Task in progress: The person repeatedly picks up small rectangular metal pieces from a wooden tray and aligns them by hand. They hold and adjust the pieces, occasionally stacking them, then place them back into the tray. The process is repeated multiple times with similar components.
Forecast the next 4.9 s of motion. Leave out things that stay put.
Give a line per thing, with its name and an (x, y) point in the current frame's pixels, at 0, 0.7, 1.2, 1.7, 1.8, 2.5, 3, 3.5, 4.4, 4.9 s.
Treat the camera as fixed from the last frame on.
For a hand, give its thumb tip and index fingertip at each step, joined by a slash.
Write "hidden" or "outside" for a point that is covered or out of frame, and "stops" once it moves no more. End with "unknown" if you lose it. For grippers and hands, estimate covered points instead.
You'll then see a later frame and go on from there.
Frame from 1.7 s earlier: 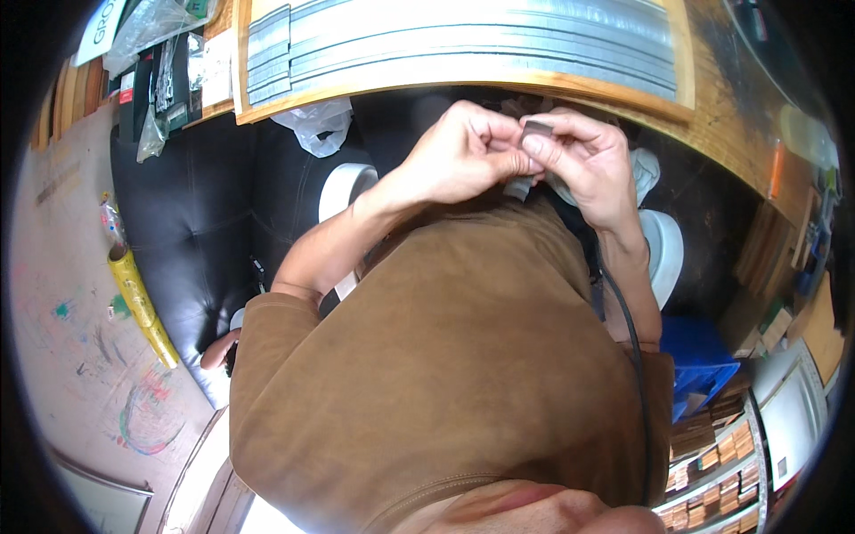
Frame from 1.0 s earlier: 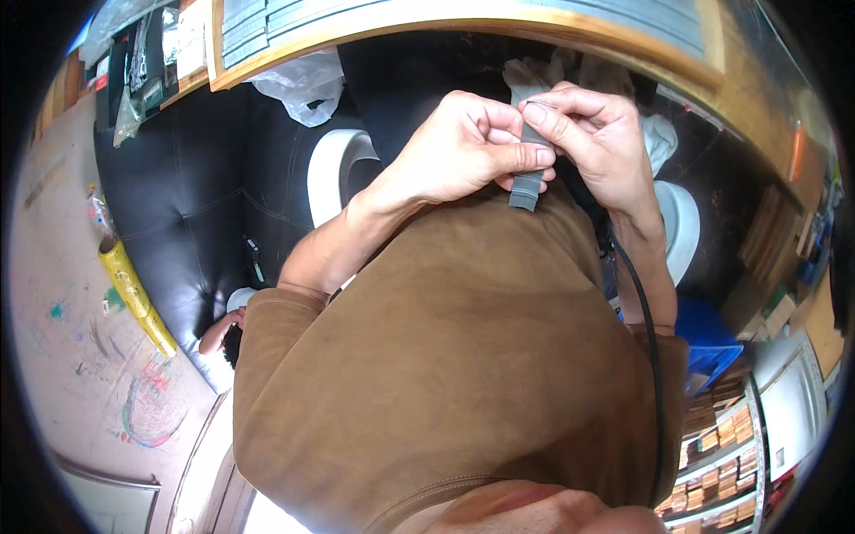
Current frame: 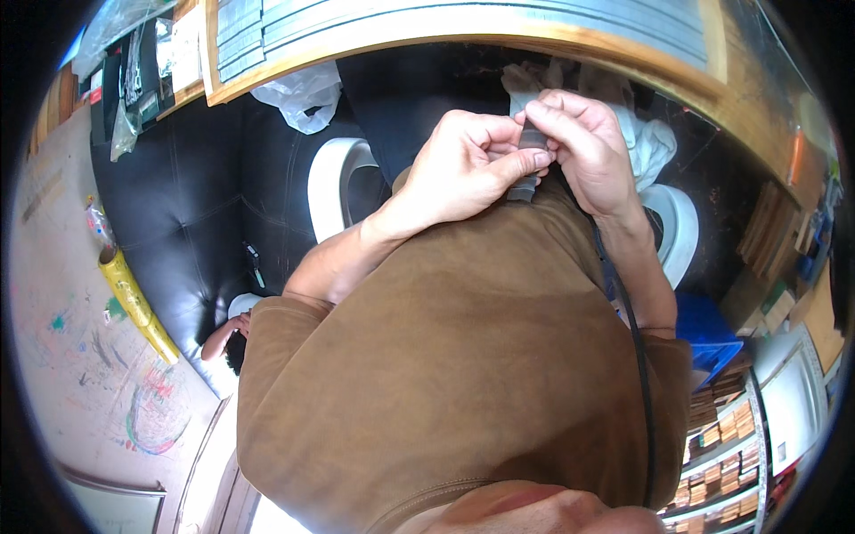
stack of thin grey metal strips: (529, 155) (529, 150) (526, 142) (527, 154) (527, 147) (533, 124) (531, 131) (530, 151) stops
left hand: (550, 158)/(556, 154) (549, 152)/(554, 149) (539, 150)/(544, 145) (547, 153)/(550, 154) (544, 142)/(550, 142) (549, 109)/(560, 107) (549, 129)/(552, 128) (547, 151)/(552, 148) (545, 159)/(547, 157) (547, 154)/(549, 155)
right hand: (535, 111)/(524, 122) (533, 113)/(517, 113) (543, 111)/(521, 111) (530, 110)/(515, 106) (532, 109)/(515, 97) (540, 82)/(544, 106) (534, 98)/(516, 91) (532, 127)/(511, 104) (533, 124)/(526, 92) (535, 119)/(529, 90)

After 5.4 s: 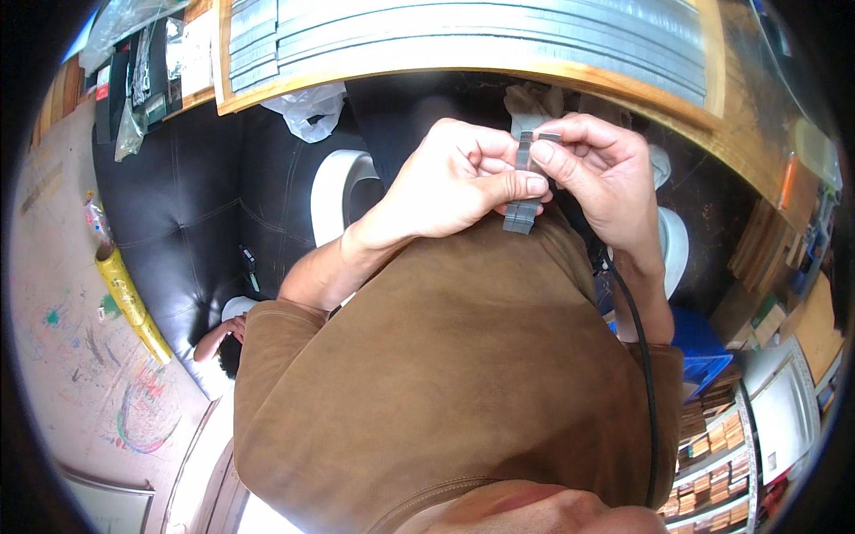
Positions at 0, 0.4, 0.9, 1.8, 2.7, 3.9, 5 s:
stack of thin grey metal strips: (525, 182) (526, 182) (505, 150) (532, 188) (530, 181) stops
single thin metal strip: hidden hidden hidden hidden hidden (556, 140) (769, 177)
left hand: (545, 185)/(549, 180) (544, 188)/(549, 182) (529, 152)/(532, 138) (549, 193)/(552, 190) (551, 184)/(552, 184) (546, 179)/(549, 181) (556, 177)/(547, 184)
right hand: (542, 147)/(533, 132) (542, 145)/(535, 141) (663, 152)/(659, 141) (540, 158)/(532, 149) (550, 151)/(551, 129) (553, 149)/(545, 141) (801, 181)/(795, 160)

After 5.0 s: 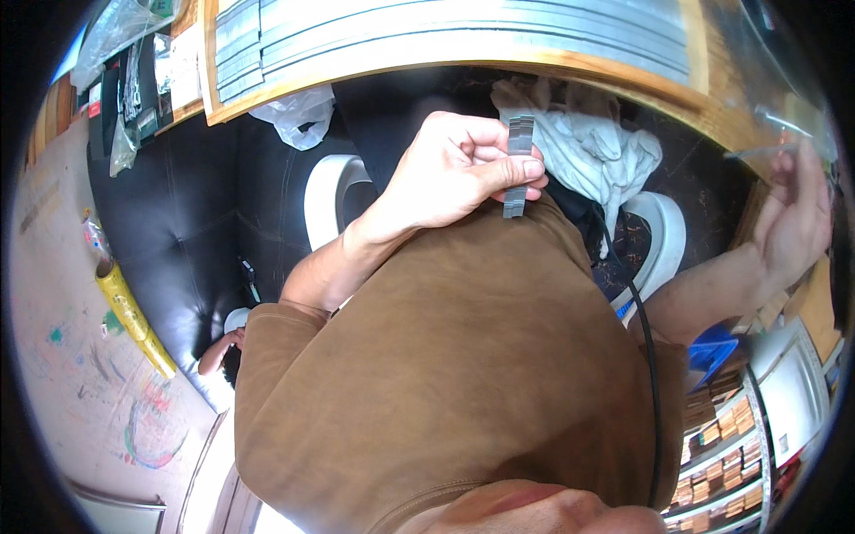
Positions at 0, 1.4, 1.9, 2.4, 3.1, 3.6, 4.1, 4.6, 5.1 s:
stack of thin grey metal strips: (517, 166) (516, 172) (515, 170) (516, 168) (514, 164) (516, 166) (519, 173) (521, 142) (515, 137)
left hand: (542, 167)/(535, 174) (535, 174)/(541, 171) (537, 172)/(541, 170) (538, 172)/(542, 164) (539, 166)/(538, 164) (540, 168)/(541, 167) (539, 176)/(541, 177) (540, 138)/(542, 139) (534, 135)/(533, 131)
right hand: (791, 152)/(784, 131) (534, 142)/(536, 122) (537, 139)/(533, 121) (540, 137)/(534, 128) (603, 129)/(598, 124) (563, 140)/(558, 129) (535, 143)/(529, 127) (533, 114)/(514, 107) (523, 112)/(509, 98)

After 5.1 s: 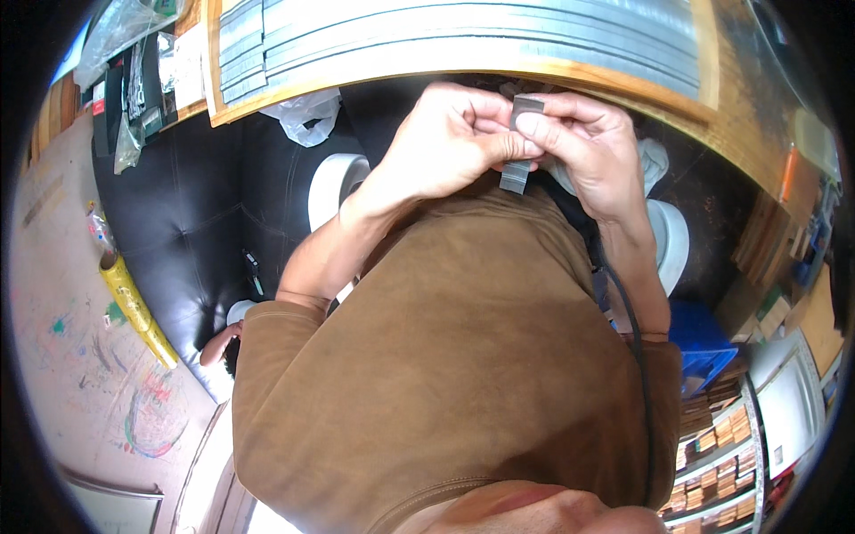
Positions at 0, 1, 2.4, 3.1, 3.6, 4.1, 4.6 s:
stack of thin grey metal strips: (521, 144) (525, 172) stops
left hand: (540, 143)/(540, 138) (543, 173)/(546, 173) stops
right hand: (529, 119)/(517, 103) (531, 133)/(515, 124) (542, 136)/(537, 114) (537, 139)/(529, 131) (536, 138)/(529, 130) (572, 140)/(566, 130) (624, 142)/(618, 132)

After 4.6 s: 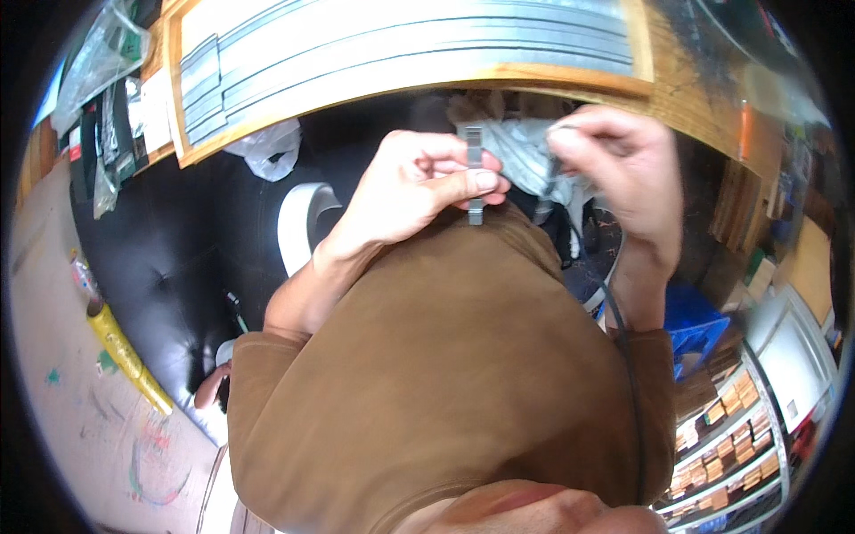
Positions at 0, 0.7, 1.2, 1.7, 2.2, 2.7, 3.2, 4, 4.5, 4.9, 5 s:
stack of thin grey metal strips: (474, 175) (479, 172) (482, 149) (475, 155) (472, 176) (470, 180) (466, 175) (468, 176) (453, 172) outside outside
left hand: (494, 176)/(497, 166) (492, 179)/(500, 167) (498, 145)/(503, 140) (491, 156)/(495, 154) (489, 179)/(497, 172) (485, 174)/(494, 171) (481, 174)/(490, 170) (481, 180)/(491, 174) (470, 179)/(482, 150) outside outside
right hand: (568, 133)/(562, 125) (479, 148)/(471, 145) (482, 111)/(467, 116) (475, 125)/(460, 119) (474, 144)/(456, 137) (469, 153)/(451, 136) (467, 154)/(449, 132) (469, 156)/(453, 140) (464, 176)/(449, 141) unknown

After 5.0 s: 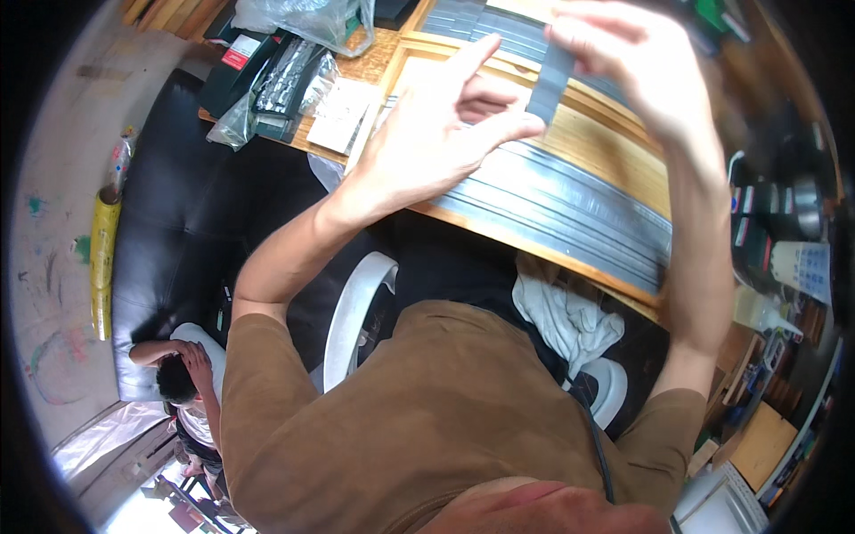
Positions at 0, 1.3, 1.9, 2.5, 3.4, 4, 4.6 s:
stack of thin grey metal strips: (550, 83) (493, 16) (491, 31) (472, 31) hidden hidden hidden
stack of thin grey metal strips: hidden hidden hidden hidden (425, 129) (399, 155) (470, 271)
left hand: (522, 134)/(510, 52) (494, 101)/(495, 49) (490, 75)/(490, 18) (477, 60)/(476, 11) (419, 230)/(412, 198) (388, 154)/(379, 109) (478, 266)/(488, 252)
right hand: (566, 31)/(554, 19) outside (500, 17)/(495, 19) (506, 15)/(502, 26) (425, 102)/(425, 94) (391, 117)/(407, 111) (484, 339)/(482, 329)

